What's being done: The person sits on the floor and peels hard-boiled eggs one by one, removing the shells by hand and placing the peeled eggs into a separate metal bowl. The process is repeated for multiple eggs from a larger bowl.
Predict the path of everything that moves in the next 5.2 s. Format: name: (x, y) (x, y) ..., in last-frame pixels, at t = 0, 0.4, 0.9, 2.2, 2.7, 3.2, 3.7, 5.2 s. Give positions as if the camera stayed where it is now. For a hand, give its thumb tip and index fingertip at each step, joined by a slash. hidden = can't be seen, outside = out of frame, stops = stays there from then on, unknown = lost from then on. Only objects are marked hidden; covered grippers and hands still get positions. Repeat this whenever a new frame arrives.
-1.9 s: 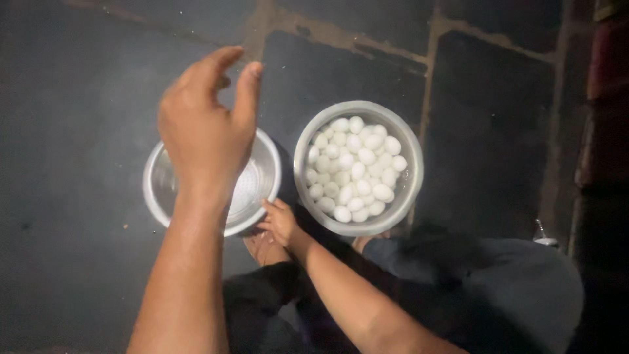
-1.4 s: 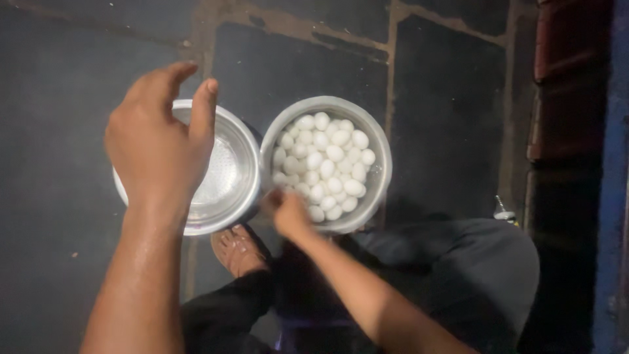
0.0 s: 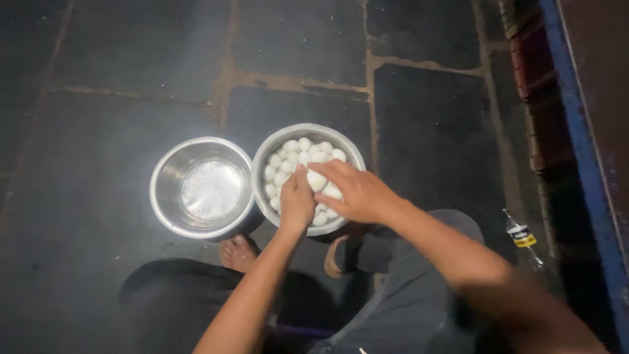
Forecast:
white boiled egg: (316, 180) (324, 191) (320, 186) (321, 186) (318, 182) (323, 185) (324, 186) (333, 184)
left hand: (301, 165)/(315, 178) (309, 179)/(324, 187) (314, 182)/(320, 178) (322, 183)/(317, 179) (313, 181)/(314, 174) (312, 180)/(322, 172) (329, 195)/(324, 172) (330, 188)/(332, 176)
right hand: (320, 197)/(313, 165) (320, 204)/(325, 183) (318, 194)/(319, 172) (330, 180)/(329, 177) (328, 181)/(327, 176) (336, 172)/(335, 170) (336, 171)/(338, 170) (339, 166)/(341, 169)

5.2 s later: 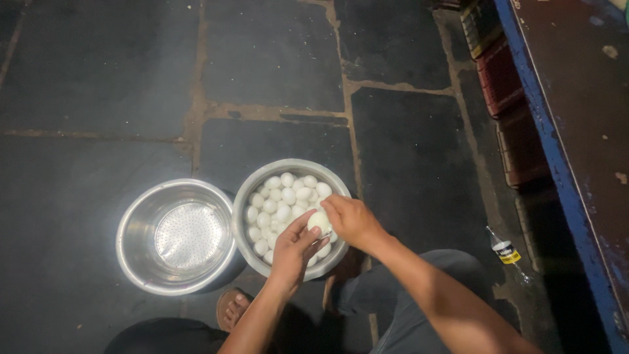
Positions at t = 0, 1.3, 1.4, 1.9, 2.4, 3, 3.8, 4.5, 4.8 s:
white boiled egg: (319, 223) (320, 216) (322, 216) (327, 214) (319, 216) (303, 223) (299, 223) (265, 220) (223, 228)
left hand: (317, 229)/(317, 213) (321, 230)/(307, 208) (319, 228)/(307, 208) (318, 232)/(309, 202) (318, 230)/(306, 204) (319, 230)/(309, 206) (319, 225)/(308, 206) (275, 210)/(279, 205) (228, 224)/(232, 232)
right hand: (325, 205)/(326, 206) (326, 215)/(321, 210) (323, 219)/(320, 216) (323, 212)/(321, 208) (333, 195)/(332, 189) (327, 204)/(327, 201) (328, 206)/(323, 215) (332, 214)/(336, 210) (332, 234)/(323, 219)

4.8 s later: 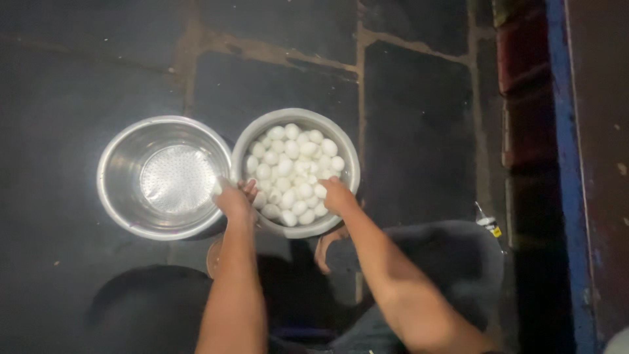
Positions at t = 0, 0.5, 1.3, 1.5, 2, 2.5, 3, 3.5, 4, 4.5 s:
white boiled egg: (220, 188) (162, 180) stops
white boiled egg: hidden (321, 205) (328, 203) (325, 191) (314, 186) (310, 192) (317, 185) (313, 190) (313, 181) (319, 187)
left hand: (219, 178)/(223, 186) (228, 181)/(234, 181) (313, 166)/(319, 187) (314, 190)/(324, 173) (304, 180)/(310, 173) (308, 184)/(304, 178) (308, 180)/(312, 167) (306, 178)/(308, 170) (320, 187)/(313, 166) (317, 183)/(315, 176)
right hand: (327, 199)/(320, 183) (320, 209)/(324, 193) (314, 223)/(322, 193) (317, 206)/(325, 180) (309, 198)/(312, 172) (320, 195)/(316, 180) (330, 187)/(327, 177) (333, 177)/(334, 171) (325, 183)/(327, 180) (335, 183)/(324, 170)

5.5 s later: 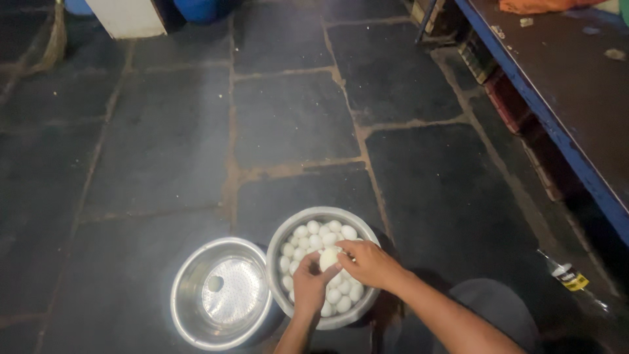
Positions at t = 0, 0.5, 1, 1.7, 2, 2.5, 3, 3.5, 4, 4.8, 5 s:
left hand: (338, 265)/(329, 253) (338, 270)/(327, 255) (335, 268)/(323, 254) (328, 266)/(322, 253) (332, 268)/(329, 252) (325, 263)/(319, 249) (327, 272)/(316, 246) (331, 278)/(315, 242) (328, 269)/(311, 240) stops
right hand: (342, 256)/(338, 247) (346, 244)/(345, 239) (336, 255)/(335, 252) (341, 251)/(343, 253) (339, 249)/(337, 244) (338, 252)/(337, 250) (353, 233)/(357, 235) (337, 251)/(340, 250) (334, 253)/(329, 247) (333, 253)/(331, 250) (333, 259)/(327, 250)

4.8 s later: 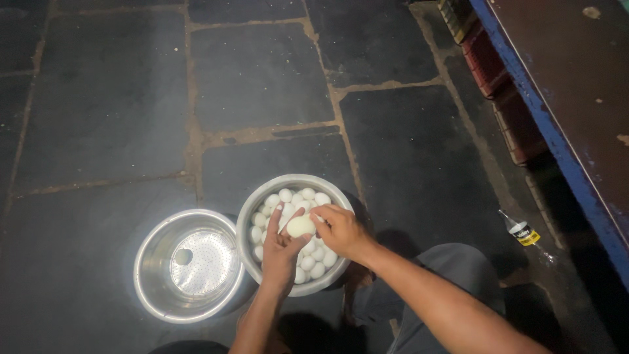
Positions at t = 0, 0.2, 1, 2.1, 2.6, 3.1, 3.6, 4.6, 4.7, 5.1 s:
white boiled egg: (301, 226) (299, 229) (297, 226) hidden (271, 241) (186, 261) stops
white boiled egg: hidden hidden hidden hidden (301, 227) (303, 230) (311, 238) (305, 242) stops
left hand: (307, 237)/(283, 204) (310, 237)/(285, 205) (302, 232)/(278, 210) (310, 255)/(311, 238) (321, 251)/(325, 245) (287, 213)/(304, 227) (298, 238)/(312, 232) (306, 246)/(303, 231) (303, 247)/(303, 231) (305, 247)/(308, 230)
right hand: (313, 218)/(310, 215) (313, 224)/(306, 215) (319, 209)/(320, 201) (329, 264)/(329, 259) (303, 223)/(302, 234) (305, 249)/(297, 223) (308, 251)/(308, 229) (314, 238)/(310, 231) stops

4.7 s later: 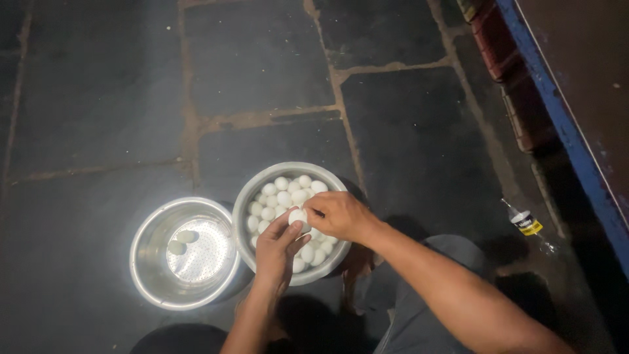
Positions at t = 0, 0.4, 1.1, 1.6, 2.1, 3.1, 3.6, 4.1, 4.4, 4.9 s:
left hand: (297, 224)/(298, 209) (299, 224)/(303, 207) (295, 219)/(296, 204) (297, 220)/(296, 203) (302, 225)/(299, 202) (305, 222)/(302, 206) (299, 221)/(304, 203) (296, 217)/(296, 198) (290, 215)/(296, 196) (291, 217)/(295, 191)
right hand: (308, 212)/(306, 208) (309, 212)/(307, 207) (307, 209)/(306, 206) (308, 214)/(303, 203) (317, 195)/(319, 195) (309, 213)/(306, 199) (326, 187)/(325, 186) (311, 202)/(311, 201) (309, 204)/(309, 201) (328, 188)/(327, 183)

